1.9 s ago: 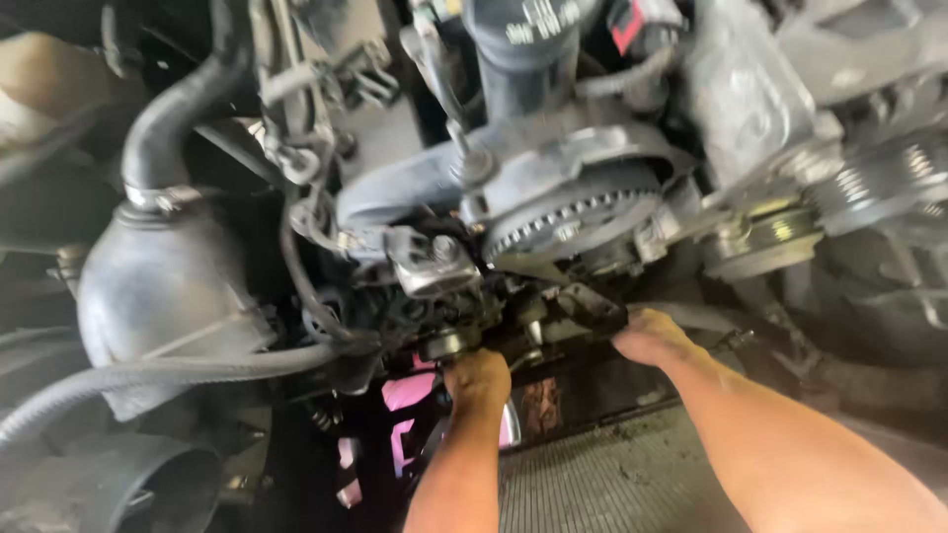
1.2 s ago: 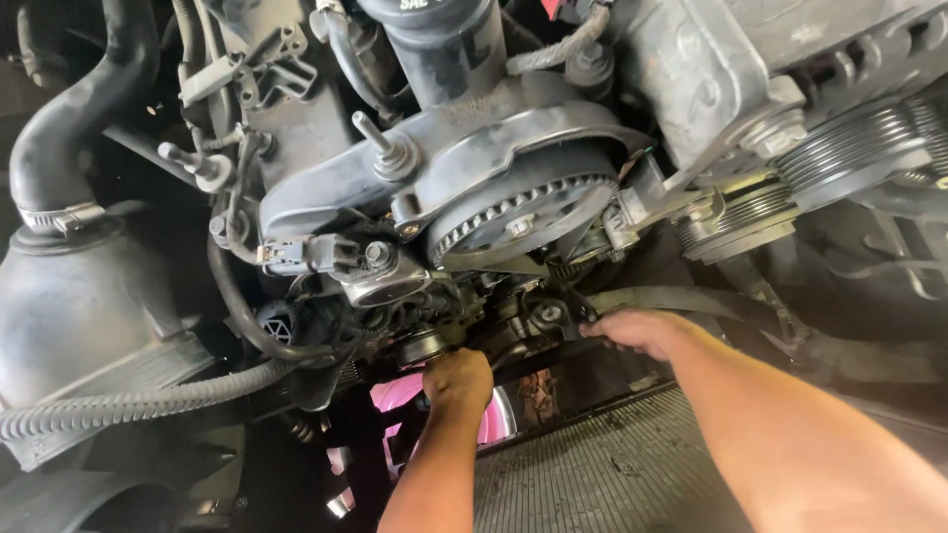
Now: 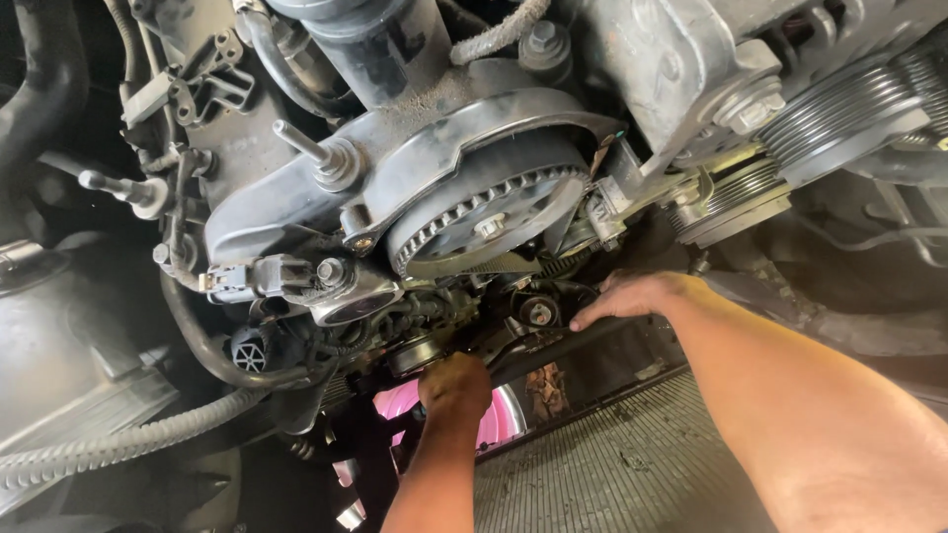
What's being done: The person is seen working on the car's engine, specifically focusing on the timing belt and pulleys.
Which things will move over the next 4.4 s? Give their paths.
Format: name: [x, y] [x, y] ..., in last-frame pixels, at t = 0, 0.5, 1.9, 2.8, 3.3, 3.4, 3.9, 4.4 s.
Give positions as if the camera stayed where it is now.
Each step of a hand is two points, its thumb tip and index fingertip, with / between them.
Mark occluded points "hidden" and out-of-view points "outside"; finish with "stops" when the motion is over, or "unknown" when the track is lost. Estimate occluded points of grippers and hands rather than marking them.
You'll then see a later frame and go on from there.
right hand: [579, 330]/[609, 311] [581, 331]/[610, 300] [576, 311]/[598, 284] [589, 303]/[604, 294] [587, 298]/[603, 287] stops

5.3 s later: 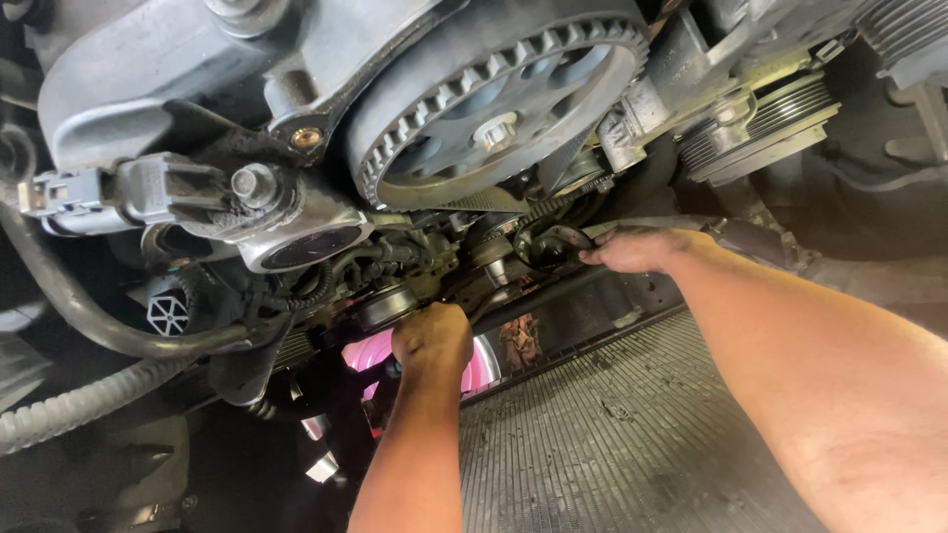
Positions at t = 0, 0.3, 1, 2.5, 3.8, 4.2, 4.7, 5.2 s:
ratchet wrench with teal and black handle: [474, 314] [474, 313] [472, 314] [444, 353] [451, 338] stops
left hand: [448, 338]/[449, 339] [448, 340]/[449, 338] [440, 338]/[445, 334] [494, 313]/[494, 316] [452, 340]/[423, 358] stops

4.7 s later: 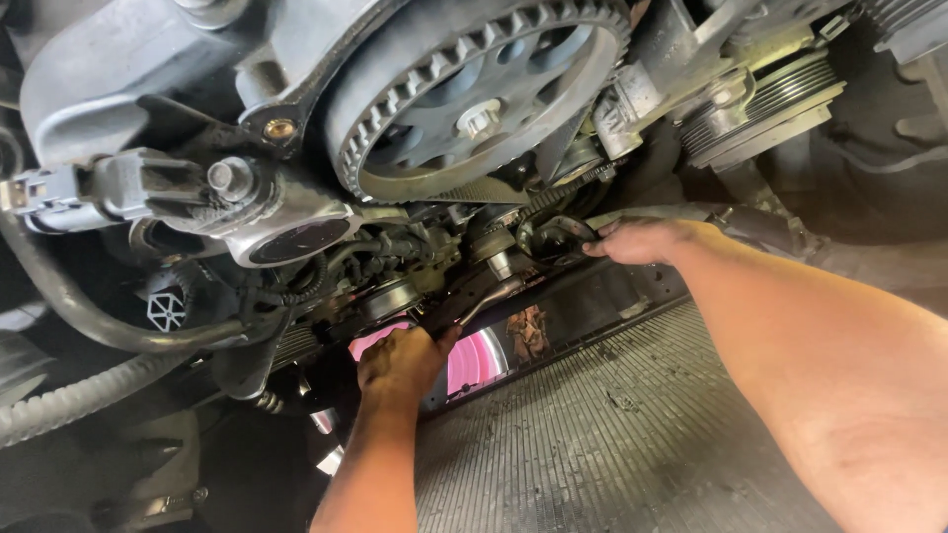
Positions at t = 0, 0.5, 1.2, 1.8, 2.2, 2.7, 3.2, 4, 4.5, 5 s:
ratchet wrench with teal and black handle: [456, 326] [456, 323] [456, 328] [455, 329] [453, 329] [451, 330] [460, 322] [442, 339] stops
black toothed timing belt: [570, 225] [568, 223] [571, 225] [572, 228] [572, 227] [572, 230] [575, 231] [585, 236] [591, 241] [590, 245]
left hand: [457, 328]/[423, 349] [454, 326]/[425, 348] [436, 353]/[422, 349] [431, 350]/[423, 349] [426, 344]/[422, 343] [426, 352]/[419, 347] [451, 341]/[444, 342] [512, 306]/[508, 291] [519, 303]/[498, 293] [525, 307]/[496, 312]
right hand: [584, 250]/[597, 239] [581, 250]/[598, 233] [591, 247]/[599, 236] [583, 250]/[601, 234] [584, 253]/[599, 237] [585, 254]/[601, 240] [588, 254]/[604, 241] [599, 264]/[612, 253] [602, 264]/[619, 260] [602, 271]/[619, 266]

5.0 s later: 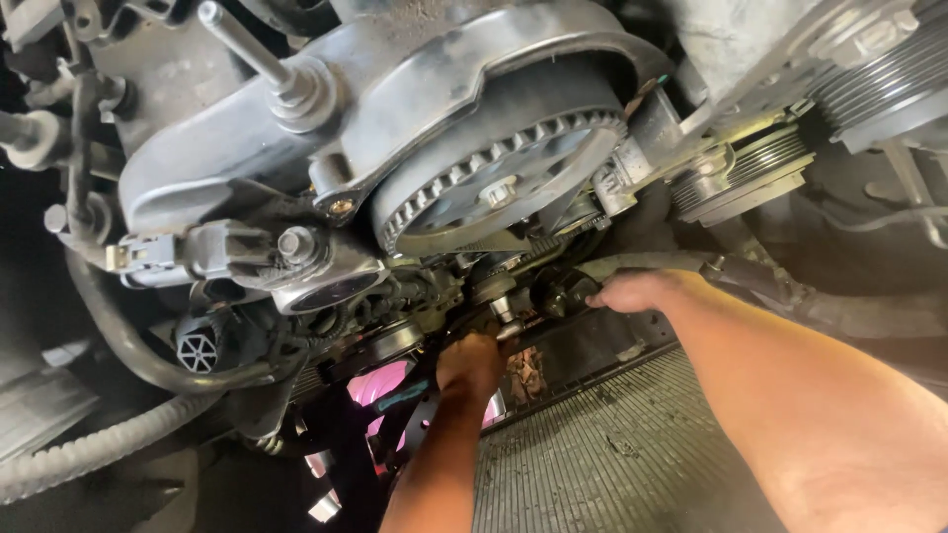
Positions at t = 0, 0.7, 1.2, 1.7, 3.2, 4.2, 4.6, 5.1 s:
black toothed timing belt: [575, 278] [581, 278] [619, 230] [637, 229] [611, 211] [614, 206] stops
left hand: [516, 342]/[488, 349] [519, 374]/[484, 368] [521, 377]/[498, 363] [501, 364]/[494, 352] [522, 364]/[492, 364] stops
right hand: [587, 303]/[603, 296] [593, 297]/[610, 299] [627, 253]/[650, 259] [650, 259]/[669, 247] [618, 235]/[638, 251] stops

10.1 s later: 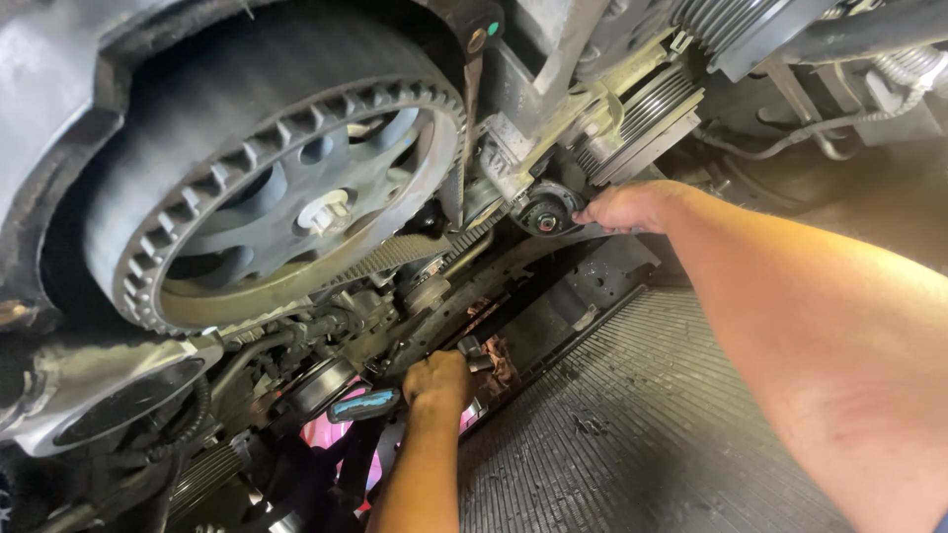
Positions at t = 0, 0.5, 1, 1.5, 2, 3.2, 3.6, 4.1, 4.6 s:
black toothed timing belt: [563, 191] [567, 189] [569, 187] [572, 190] [580, 206] [576, 197] stops
left hand: [488, 374]/[458, 371] [485, 374]/[452, 371] [469, 371]/[453, 363] [461, 374]/[448, 365] [451, 368]/[446, 360] [466, 372]/[454, 364] stops
right hand: [572, 219]/[599, 228] [577, 214]/[607, 228] [582, 216]/[613, 229] [586, 218]/[611, 231] [589, 221]/[607, 232] [590, 230]/[601, 240] stops

